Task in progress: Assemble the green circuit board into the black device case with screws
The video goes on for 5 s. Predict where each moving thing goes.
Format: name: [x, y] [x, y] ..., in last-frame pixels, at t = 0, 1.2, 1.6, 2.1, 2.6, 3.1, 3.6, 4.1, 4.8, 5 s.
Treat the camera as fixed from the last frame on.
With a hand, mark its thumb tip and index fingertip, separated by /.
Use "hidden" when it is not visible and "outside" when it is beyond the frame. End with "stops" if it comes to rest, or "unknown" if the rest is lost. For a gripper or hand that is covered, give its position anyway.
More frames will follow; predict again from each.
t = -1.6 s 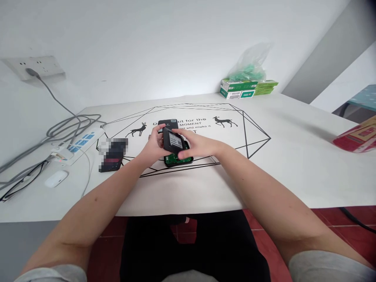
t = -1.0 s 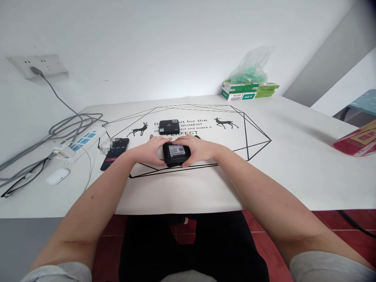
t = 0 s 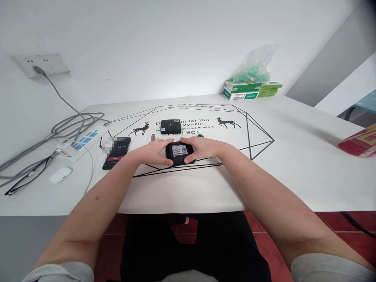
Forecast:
green and black screwdriver: [200, 136] [207, 128] [187, 132] [183, 134] [187, 132] stops
left hand: [173, 164]/[173, 140] [171, 150]/[169, 135] [158, 144]/[164, 139] [158, 143]/[163, 143] [159, 142]/[163, 142] [163, 142]/[170, 144] [163, 143]/[170, 146] [164, 143]/[171, 146] [163, 144]/[170, 146] [156, 139]/[163, 139]
right hand: [183, 163]/[179, 147] [202, 122]/[206, 123] [191, 128]/[194, 128] [187, 132]/[189, 131] [192, 127]/[195, 129] stops

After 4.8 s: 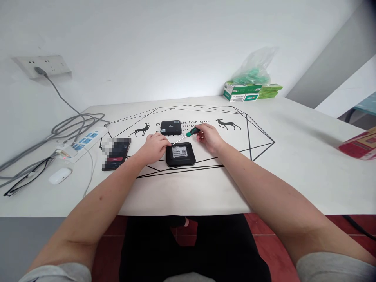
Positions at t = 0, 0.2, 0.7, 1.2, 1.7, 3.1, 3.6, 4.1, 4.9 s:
green and black screwdriver: [190, 133] [189, 133] [184, 135] [188, 139] [187, 140] [192, 129] [198, 130] [200, 131] [201, 132]
left hand: [163, 145]/[171, 147] [156, 140]/[164, 140] [156, 143]/[162, 143] [168, 143]/[171, 143] [173, 156]/[177, 147] [168, 145]/[168, 134] [175, 168]/[176, 136] [174, 170]/[177, 139] [183, 169]/[184, 146]
right hand: [194, 126]/[198, 129] [194, 127]/[198, 129] [188, 131]/[191, 130] [191, 131]/[191, 131] [187, 132]/[189, 133] [197, 123]/[202, 127] [203, 121]/[207, 126] stops

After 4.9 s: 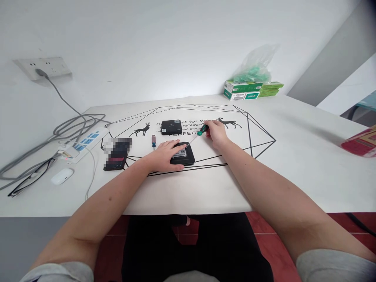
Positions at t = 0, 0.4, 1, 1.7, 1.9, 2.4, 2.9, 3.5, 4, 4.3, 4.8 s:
green and black screwdriver: [201, 131] [205, 127] [203, 126] [198, 128] [198, 128] stops
left hand: [183, 168]/[184, 146] [179, 168]/[180, 144] [179, 173]/[178, 143] [181, 172]/[182, 146] [181, 172]/[182, 146] [181, 172]/[183, 146] [182, 173]/[184, 146] [182, 174]/[185, 147] stops
right hand: [203, 121]/[209, 125] [210, 118]/[214, 122] [207, 113]/[212, 117] [196, 120]/[199, 113] [194, 121]/[197, 114] [191, 123]/[194, 115] [191, 124]/[194, 116] [188, 126]/[194, 119] [200, 125]/[189, 117] [200, 127]/[189, 118] [190, 129]/[192, 120]

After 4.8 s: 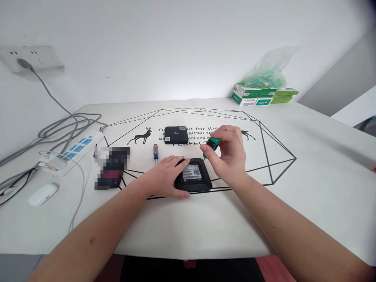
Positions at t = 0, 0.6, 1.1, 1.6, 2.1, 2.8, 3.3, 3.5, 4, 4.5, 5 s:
green and black screwdriver: [210, 146] [211, 148] [211, 149] [209, 147] [207, 148] [209, 148] [206, 149] [206, 150] [207, 148] [199, 154] [190, 163]
left hand: [189, 197]/[190, 161] [188, 195]/[191, 161] [188, 192]/[191, 160] [191, 194]/[191, 159] [185, 191]/[184, 157] [183, 192]/[182, 154] [183, 192]/[183, 154] [184, 192]/[183, 154] [183, 191]/[183, 154] [183, 191]/[184, 155] [184, 191]/[188, 158]
right hand: [203, 146]/[207, 136] [202, 146]/[214, 140] [219, 140]/[207, 134] [206, 139]/[211, 133] [210, 140]/[207, 133] [205, 140]/[210, 134] [209, 141]/[203, 134] [212, 141]/[203, 136] [200, 142]/[206, 133] [195, 151]/[204, 132] [183, 164]/[187, 147]

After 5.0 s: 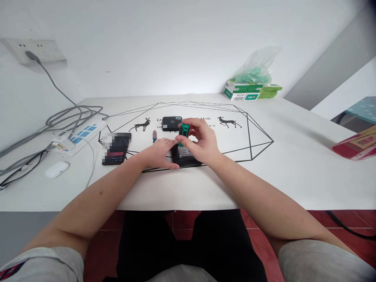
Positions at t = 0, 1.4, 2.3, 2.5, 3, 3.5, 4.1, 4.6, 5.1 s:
right hand: [177, 138]/[180, 124] [184, 134]/[184, 130] [188, 130]/[178, 127] [183, 134]/[182, 128] [183, 137]/[178, 129] [186, 132]/[177, 127] [179, 139]/[186, 131] [184, 135]/[176, 129] [181, 134]/[178, 128]

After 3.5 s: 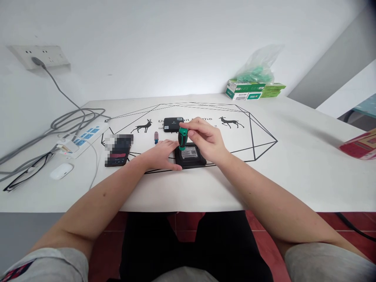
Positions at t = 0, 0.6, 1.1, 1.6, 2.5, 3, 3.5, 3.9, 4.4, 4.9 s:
green and black screwdriver: [183, 139] [185, 141] [182, 141] [183, 139] [187, 128] [186, 130] stops
right hand: [188, 133]/[179, 128] [181, 140]/[188, 132] [186, 135]/[178, 130] [183, 135]/[180, 129] [187, 129]/[186, 114] [185, 131]/[184, 116] [188, 128]/[183, 119] [183, 134]/[186, 123] [182, 133]/[182, 122] [185, 131]/[182, 123]

